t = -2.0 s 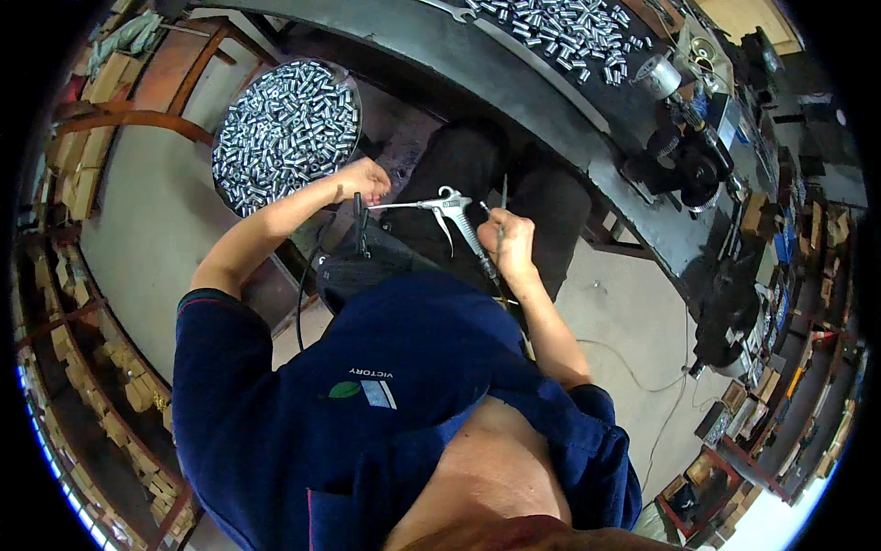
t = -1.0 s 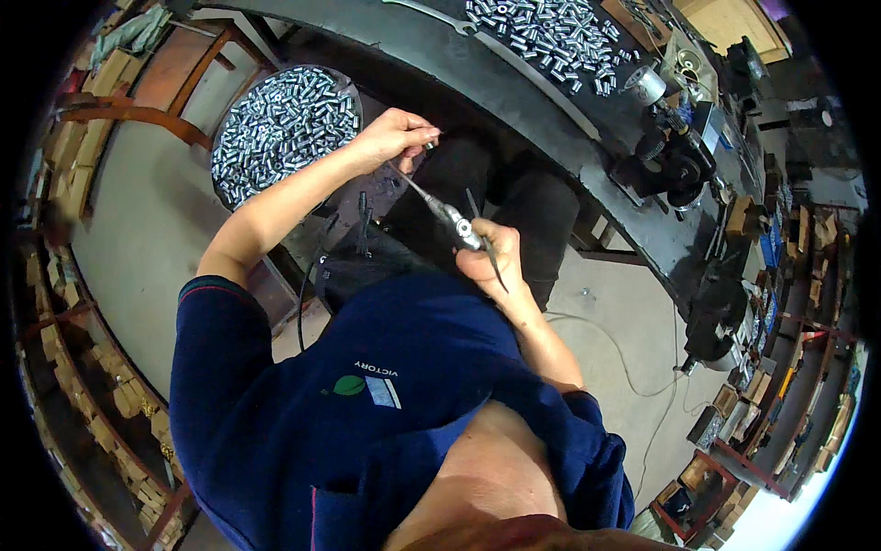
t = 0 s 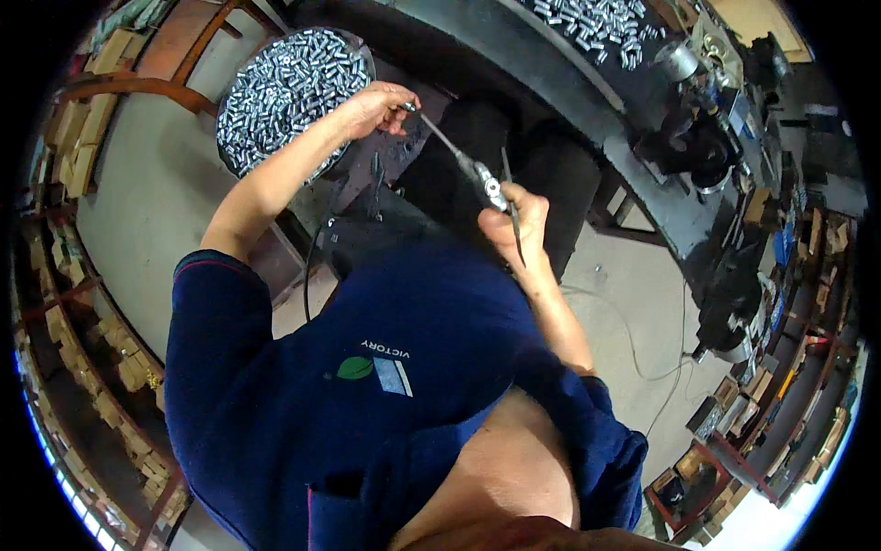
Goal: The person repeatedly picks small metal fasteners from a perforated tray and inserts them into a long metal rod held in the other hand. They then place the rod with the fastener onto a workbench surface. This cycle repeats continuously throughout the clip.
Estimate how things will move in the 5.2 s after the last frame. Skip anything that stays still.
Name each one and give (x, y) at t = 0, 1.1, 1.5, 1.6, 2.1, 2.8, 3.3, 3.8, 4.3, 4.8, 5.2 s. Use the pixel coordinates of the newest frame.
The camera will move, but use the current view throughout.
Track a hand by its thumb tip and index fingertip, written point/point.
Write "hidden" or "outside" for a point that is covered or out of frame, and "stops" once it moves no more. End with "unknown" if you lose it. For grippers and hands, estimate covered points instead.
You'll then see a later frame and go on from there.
silver air blow gun: (485, 180) (488, 169) (480, 170) (487, 169) (496, 165) (491, 164) (445, 166) stops
thin metal file: (512, 207) (521, 200) (516, 199) (520, 198) (527, 196) (519, 188) (498, 149) (490, 126) (502, 102) (488, 97) (488, 109)
short metal gauge rod: hidden hidden hidden hidden hidden hidden (470, 127) (469, 115) (468, 94) (443, 83) (456, 99)
small cylindrical metal fastener: (409, 106) (414, 111) (408, 109) (411, 109) (402, 106) (401, 108) (420, 90) (453, 105) (390, 56) (424, 78) (410, 13)
left hand: (416, 95)/(420, 107) (417, 97)/(420, 111) (418, 95)/(419, 112) (421, 96)/(421, 111) (411, 93)/(412, 110) (412, 96)/(410, 113) (416, 77)/(429, 90) (458, 94)/(460, 108) (395, 62)/(397, 52) (423, 81)/(439, 66) (422, 26)/(413, 11)
right hand: (494, 209)/(507, 215) (499, 199)/(502, 199) (492, 196)/(497, 194) (491, 199)/(500, 196) (495, 194)/(500, 195) (491, 191)/(498, 191) (471, 158)/(496, 158) (471, 131)/(489, 141) (481, 114)/(504, 121) (461, 102)/(473, 113) (467, 115)/(482, 125)

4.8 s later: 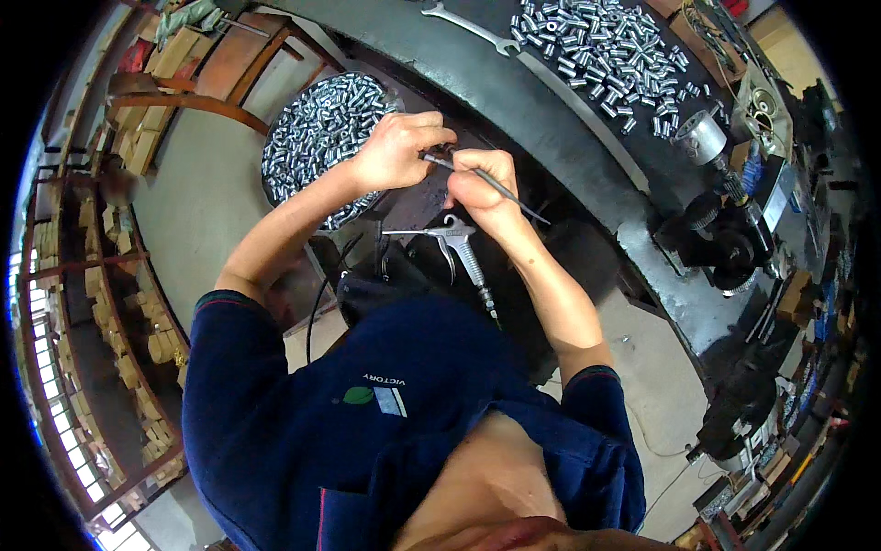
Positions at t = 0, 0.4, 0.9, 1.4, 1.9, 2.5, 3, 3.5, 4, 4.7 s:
thin metal file: (486, 178) (495, 184) (483, 191) (494, 191) (497, 191) (490, 172) (482, 178) (482, 182) (485, 185) (511, 167)
short metal gauge rod: (440, 161) (463, 173) (458, 178) (471, 179) (473, 178) (461, 158) (456, 164) (457, 163) (467, 162) (481, 156)
small cylindrical metal fastener: (431, 150) (416, 80) (606, 17) hidden hidden hidden hidden hidden hidden hidden
small cylindrical metal fastener: hidden hidden hidden hidden hidden (400, 135) (425, 155) (431, 153) (453, 153) (415, 124)
left hand: (430, 152)/(445, 138) (428, 95)/(420, 78) (614, 37)/(610, 24) (366, 120)/(371, 114) (385, 121)/(380, 118) (396, 126)/(401, 125) (423, 138)/(425, 140) (432, 138)/(434, 154) (451, 143)/(453, 151) (423, 134)/(426, 125)
right hand: (456, 183)/(470, 194) (472, 190)/(487, 202) (468, 194)/(482, 201) (478, 194)/(489, 203) (475, 194)/(490, 205) (466, 175)/(476, 186) (461, 181)/(472, 187) (462, 186)/(479, 193) (464, 183)/(483, 189) (489, 173)/(502, 191)

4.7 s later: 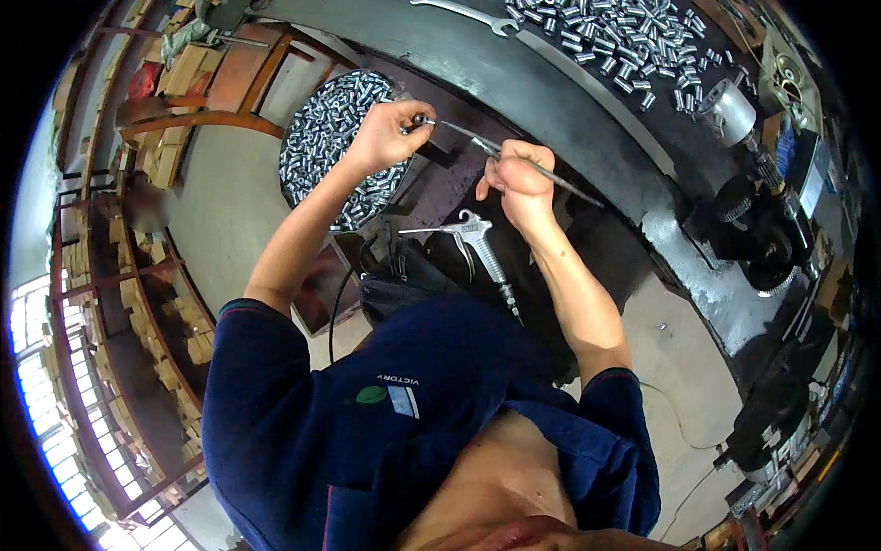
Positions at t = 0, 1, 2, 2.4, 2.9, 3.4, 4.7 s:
small cylindrical metal fastener: (418, 120) (412, 90) (474, 149) hidden hidden hidden hidden
left hand: (429, 129)/(431, 119) (423, 98)/(424, 83) (475, 144)/(478, 149) (423, 117)/(428, 117) (351, 156)/(345, 158) (368, 146)/(372, 134) (386, 140)/(387, 140)
right hand: (497, 166)/(514, 184) (490, 178)/(501, 193) (480, 161)/(488, 181) (482, 162)/(493, 181) (492, 165)/(497, 179) (496, 170)/(508, 185) (488, 176)/(503, 188)

